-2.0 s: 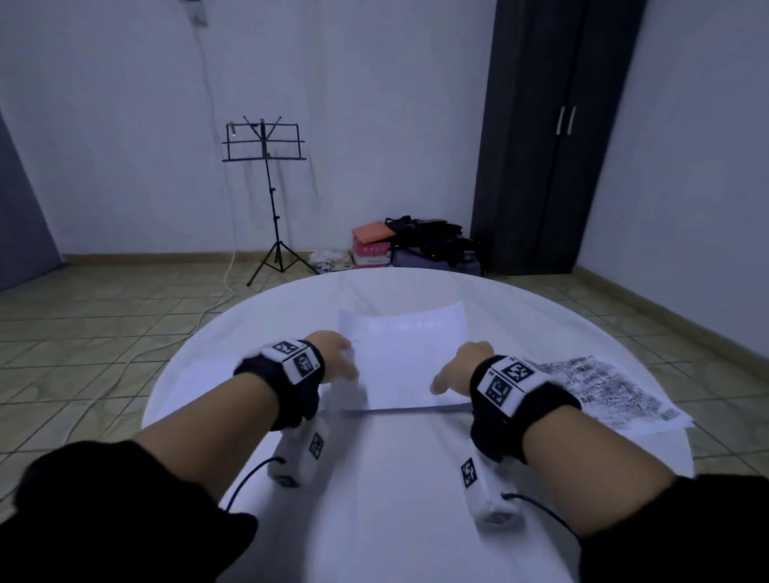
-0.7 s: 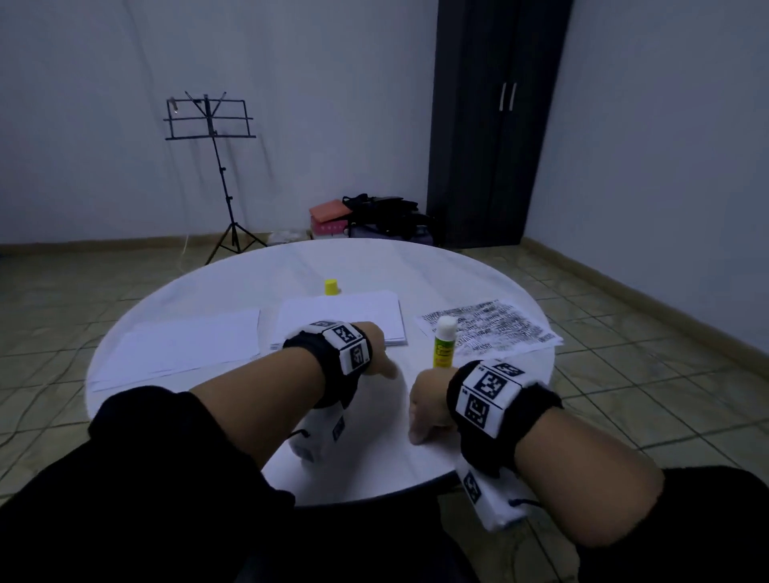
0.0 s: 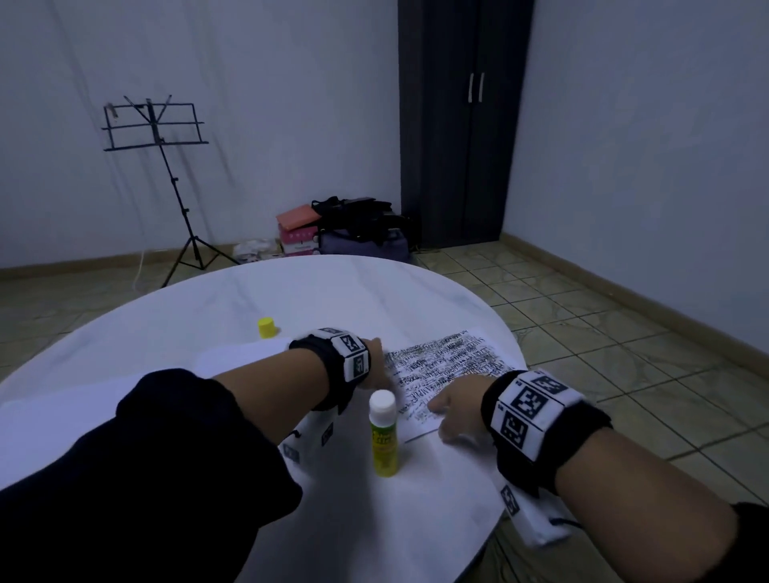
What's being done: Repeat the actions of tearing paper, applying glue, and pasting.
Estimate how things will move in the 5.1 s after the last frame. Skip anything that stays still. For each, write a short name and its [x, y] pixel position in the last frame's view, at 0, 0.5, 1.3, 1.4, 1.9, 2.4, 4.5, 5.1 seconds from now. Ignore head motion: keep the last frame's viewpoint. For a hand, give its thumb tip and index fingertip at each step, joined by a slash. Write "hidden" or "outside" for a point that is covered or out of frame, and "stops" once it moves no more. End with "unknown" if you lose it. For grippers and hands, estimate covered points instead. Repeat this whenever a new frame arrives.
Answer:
densely printed paper sheet: [447, 370] [440, 359] [435, 355] [436, 356] [436, 355] [442, 361] [324, 351] [276, 492]
left hand: [397, 384]/[372, 349] [390, 363]/[385, 321] [386, 332]/[385, 349] [387, 333]/[384, 340] [396, 350]/[389, 341] [391, 381]/[403, 369] [255, 366]/[279, 335] [141, 573]/[186, 510]
right hand: [445, 429]/[455, 432] [426, 419]/[428, 404] [416, 419]/[423, 397] [417, 417]/[424, 397] [421, 420]/[422, 391] [442, 427]/[433, 399] [463, 398]/[465, 372] [380, 454]/[382, 450]

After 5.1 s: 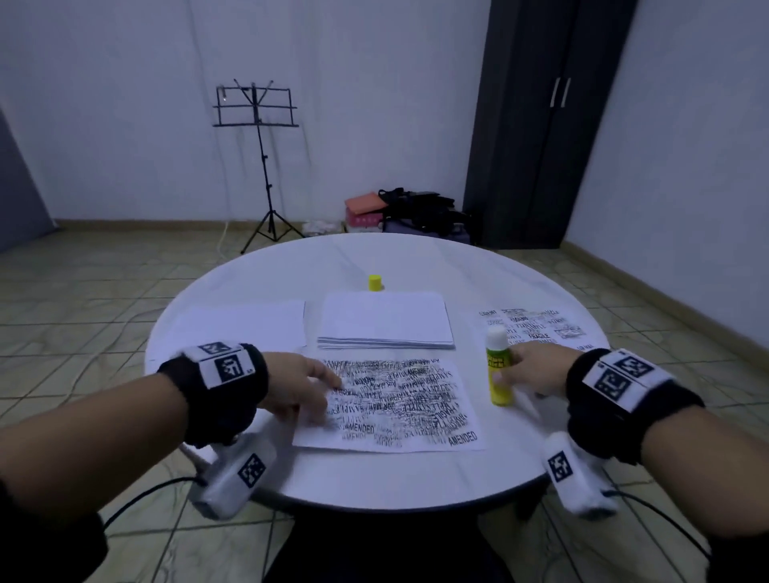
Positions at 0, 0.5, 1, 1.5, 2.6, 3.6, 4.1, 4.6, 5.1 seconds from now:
yellow glue stick: [499, 365] [372, 329] [358, 343] [408, 333] [458, 356] [511, 356] [511, 349] stops
left hand: [323, 420]/[343, 391] [342, 436]/[345, 391] [342, 442]/[354, 391] [334, 453]/[323, 407] [333, 475]/[340, 384] [324, 449]/[342, 370] [348, 450]/[345, 364] [230, 340]/[229, 318] [194, 313]/[184, 299]
right hand: [490, 377]/[491, 376] [362, 337]/[378, 335] [353, 336]/[372, 334] [401, 334]/[414, 336] [446, 354]/[465, 358] [505, 385]/[504, 362] [491, 410]/[509, 408] [319, 344]/[338, 352] [262, 341]/[260, 336]

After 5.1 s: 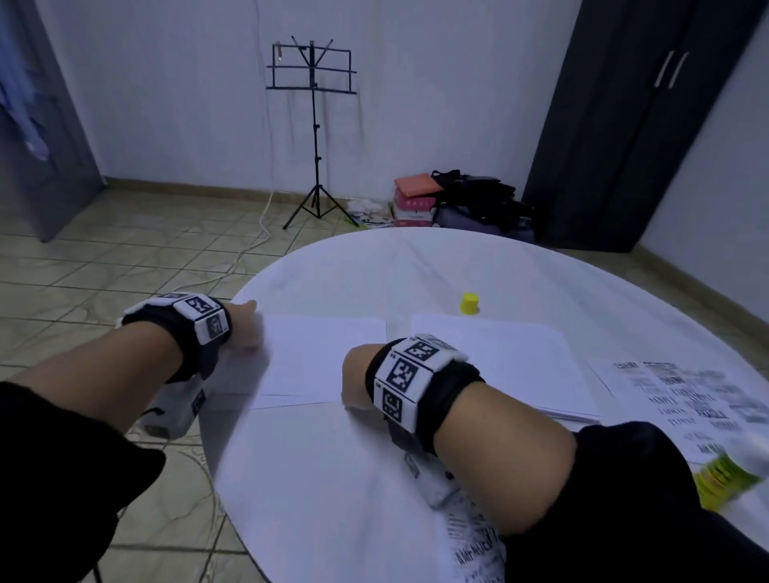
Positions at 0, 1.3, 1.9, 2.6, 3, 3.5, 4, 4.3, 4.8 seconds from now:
white paper sheet: [303, 358] [409, 348] [604, 529] [576, 543] [569, 535] [568, 528] [562, 529] [554, 528] [508, 518]
left hand: [255, 326]/[243, 304] [335, 386]/[325, 351] [478, 545]/[492, 520] [472, 572]/[479, 544] [471, 582]/[475, 550] [465, 580]/[471, 547] [462, 580]/[457, 505] outside/[444, 478] outside/[433, 461]
right hand: [343, 382]/[337, 369] [487, 374]/[472, 363] outside outside outside outside outside/[664, 507] outside/[643, 523] outside/[503, 464]

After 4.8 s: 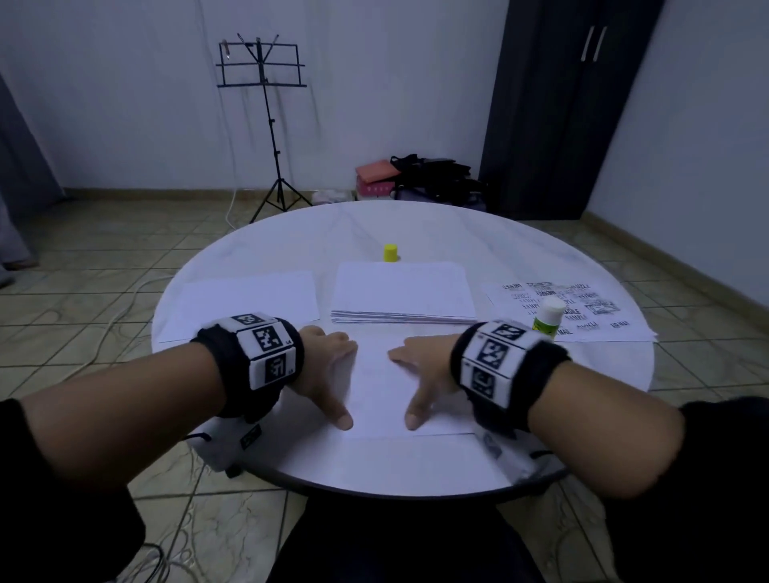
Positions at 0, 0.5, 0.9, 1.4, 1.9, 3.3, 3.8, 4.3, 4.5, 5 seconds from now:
white paper sheet: [390, 385] [390, 385] [421, 384] [393, 301] [407, 288] [387, 264] stops
left hand: [352, 428]/[344, 361] [355, 421]/[352, 336] [341, 381]/[364, 356] [332, 302]/[344, 260] [379, 323]/[346, 255] [499, 308]/[499, 303] [504, 298]/[494, 270] [518, 283]/[510, 241] [517, 285]/[513, 268] [513, 284]/[497, 264]
right hand: [405, 420]/[395, 354] [509, 418]/[471, 362] [512, 424]/[474, 381] [447, 313]/[461, 317] [428, 324]/[456, 302] [571, 352]/[564, 331] [573, 350]/[564, 338] [571, 342]/[566, 335] [568, 343]/[561, 335] [566, 350]/[564, 338]

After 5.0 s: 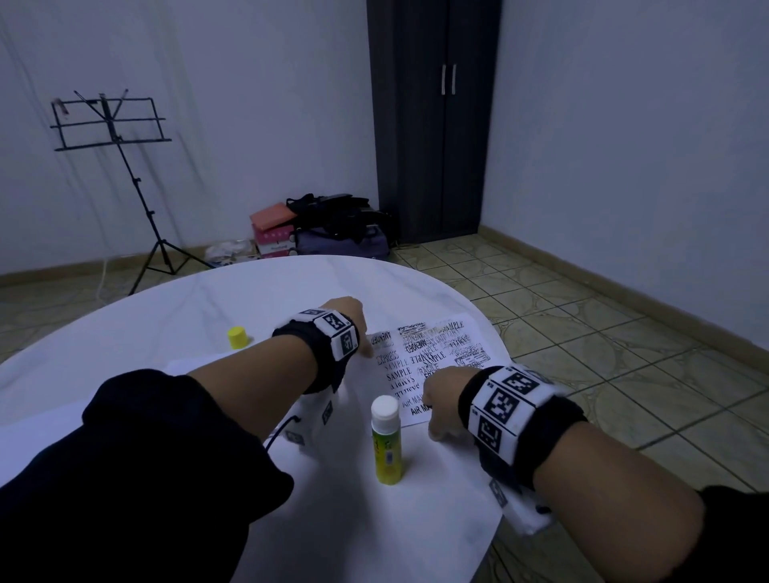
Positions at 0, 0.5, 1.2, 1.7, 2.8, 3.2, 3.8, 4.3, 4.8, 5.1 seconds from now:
yellow glue stick: [387, 440] [387, 440] [387, 440] [387, 440] [387, 440] [387, 440] [387, 440] [382, 445] [151, 479] [102, 507]
sheet stamped AIR MAIL and FRAGILE: [427, 361] [431, 361] [422, 366] [427, 366] [420, 348] [419, 351] [337, 336] [186, 581] outside outside
left hand: [373, 354]/[355, 332] [377, 352]/[355, 351] [374, 357]/[372, 305] [388, 377]/[395, 375] [367, 386]/[379, 370] [362, 388]/[378, 364] [280, 363]/[300, 336] outside/[169, 519] outside/[172, 558] outside/[186, 550]
right hand: [433, 430]/[435, 409] [436, 422]/[432, 400] [435, 429]/[439, 410] [437, 427]/[445, 409] [448, 404]/[429, 373] [479, 379]/[483, 376] [463, 398]/[469, 387] [384, 465]/[399, 460] [182, 456]/[197, 464] [120, 485]/[149, 465]

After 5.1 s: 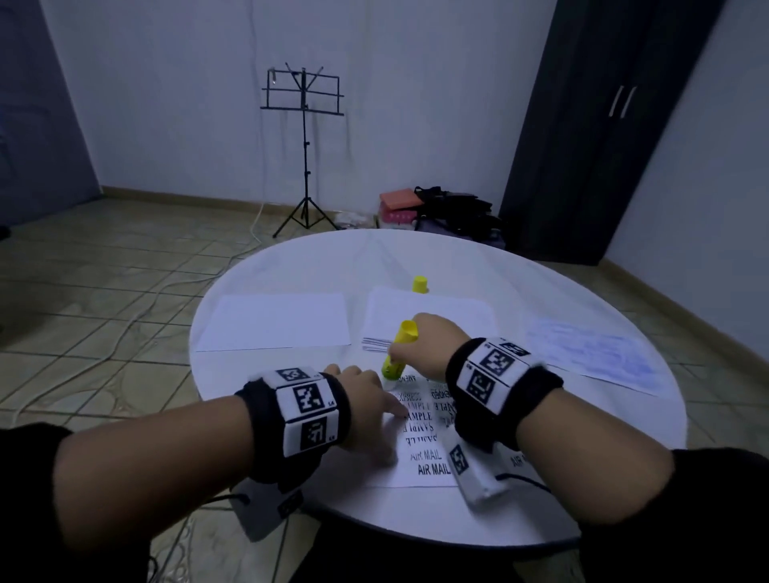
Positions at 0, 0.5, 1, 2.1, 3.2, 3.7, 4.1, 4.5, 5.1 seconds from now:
yellow glue stick: [400, 351] [497, 352] [395, 427] [581, 409] [600, 366] hidden hidden hidden hidden
white paper sheet: [276, 321] [276, 321] [276, 321] [276, 321] [276, 321] [276, 321] [279, 328] [277, 314] [274, 305]
left hand: [400, 454]/[413, 407] [390, 477]/[387, 403] [378, 478]/[393, 396] [371, 481]/[399, 396] [293, 361]/[299, 329] [222, 305]/[219, 273] [230, 299]/[237, 273] [243, 303]/[235, 314] [232, 292]/[243, 301]
right hand: [393, 346]/[406, 341] [491, 354]/[501, 360] [383, 422]/[406, 419] [588, 432]/[584, 413] [427, 409]/[445, 421] [316, 343]/[313, 337] [307, 341]/[320, 349] [310, 336]/[314, 335] [296, 323]/[308, 321]

